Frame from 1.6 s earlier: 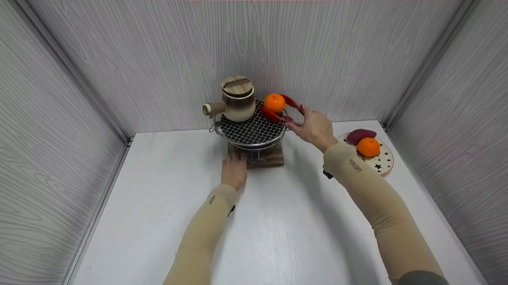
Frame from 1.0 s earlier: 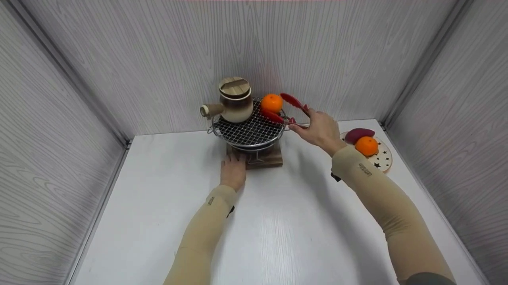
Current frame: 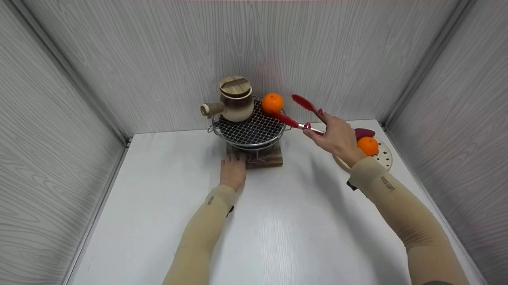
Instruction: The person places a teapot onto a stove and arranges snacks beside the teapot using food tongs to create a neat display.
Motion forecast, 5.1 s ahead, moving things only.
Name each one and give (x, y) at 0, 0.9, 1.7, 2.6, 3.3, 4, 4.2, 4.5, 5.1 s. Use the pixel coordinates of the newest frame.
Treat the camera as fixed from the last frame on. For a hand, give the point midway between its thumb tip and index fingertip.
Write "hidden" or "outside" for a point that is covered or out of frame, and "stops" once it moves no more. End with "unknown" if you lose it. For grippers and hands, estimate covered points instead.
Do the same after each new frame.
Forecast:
red-tipped metal tongs: (311, 120) (331, 127) (349, 136) (368, 148) (382, 155) (385, 160) stops
right hand: (307, 121) (329, 132) (350, 137) (369, 150) (383, 153) (383, 164) stops

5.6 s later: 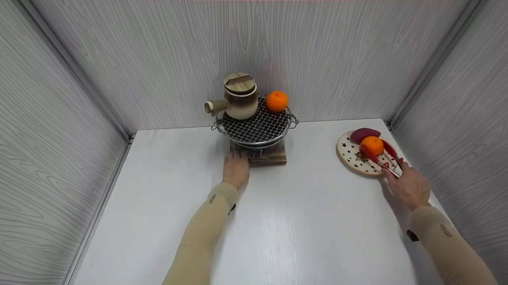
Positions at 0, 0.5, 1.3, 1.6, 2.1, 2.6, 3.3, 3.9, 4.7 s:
red-tipped metal tongs: (391, 162) (389, 160) (382, 155) (379, 152) (372, 150) (365, 146) (356, 138) (346, 137) (327, 133)
orange mandarin: (371, 146) (368, 143) (360, 138) (356, 137) (347, 134) (338, 130) (330, 122) (316, 122) (296, 121)
right hand: (389, 163) (386, 160) (379, 155) (376, 152) (368, 149) (361, 147) (355, 141) (343, 140) (326, 136)

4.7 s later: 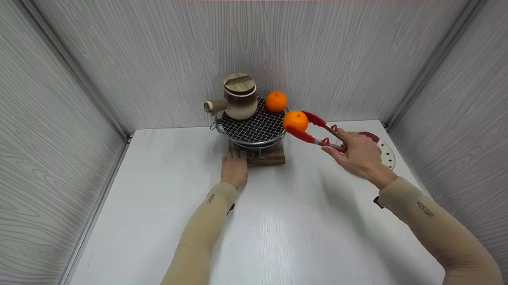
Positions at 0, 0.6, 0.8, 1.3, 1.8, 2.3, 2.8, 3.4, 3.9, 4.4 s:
red-tipped metal tongs: (326, 134) (309, 133) (305, 132) (289, 131) (279, 130) (275, 130) (275, 130) (275, 130) (280, 130) (289, 128)
orange mandarin: (295, 122) (277, 124) (272, 125) (257, 126) (248, 126) (246, 127) stops
right hand: (324, 136) (308, 137) (303, 137) (287, 135) (277, 131) (272, 133) (271, 133) (273, 132) (278, 131) (286, 130)

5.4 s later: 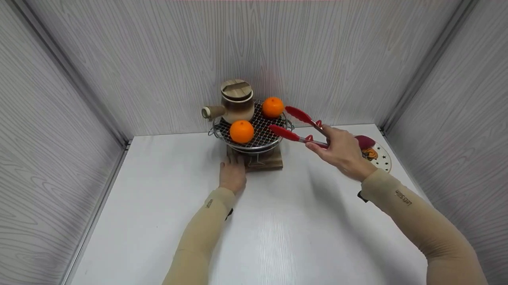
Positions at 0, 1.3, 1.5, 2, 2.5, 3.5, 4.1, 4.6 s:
red-tipped metal tongs: (311, 131) (335, 131) (338, 133) (344, 134) (352, 138) (368, 149) (378, 150) (381, 152)
right hand: (307, 134) (331, 138) (334, 140) (340, 141) (346, 143) (365, 150) (375, 155) (380, 155)

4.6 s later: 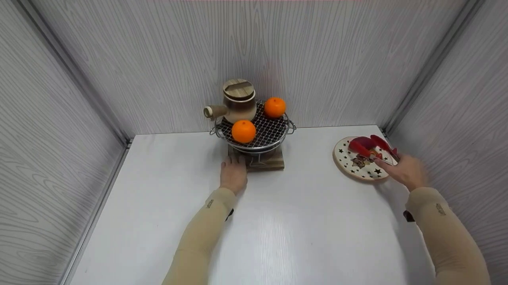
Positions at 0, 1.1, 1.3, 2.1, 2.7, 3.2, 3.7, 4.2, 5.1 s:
red-tipped metal tongs: (383, 154) (391, 156) (392, 158) (384, 156) (382, 157) (380, 158) (379, 158) (371, 153) (363, 143)
purple sweet potato: (363, 143) (363, 143) (363, 143) (363, 143) (355, 146) (351, 146) (350, 146) (342, 142) (329, 130)
right hand: (382, 156) (392, 159) (392, 161) (385, 157) (382, 157) (379, 159) (378, 158) (370, 154) (362, 143)

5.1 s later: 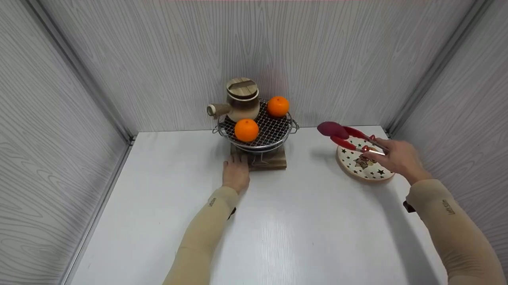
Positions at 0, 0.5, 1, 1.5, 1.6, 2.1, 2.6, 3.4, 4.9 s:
red-tipped metal tongs: (367, 143) (360, 138) (353, 135) (342, 130) (340, 129) (328, 125) (315, 124) (312, 125) (320, 126)
purple sweet potato: (333, 130) (325, 126) (316, 123) (305, 121) (302, 122) (289, 121) (280, 122) (275, 123) (275, 123)
right hand: (365, 143) (359, 138) (351, 134) (342, 130) (339, 129) (326, 125) (314, 125) (310, 126) (318, 125)

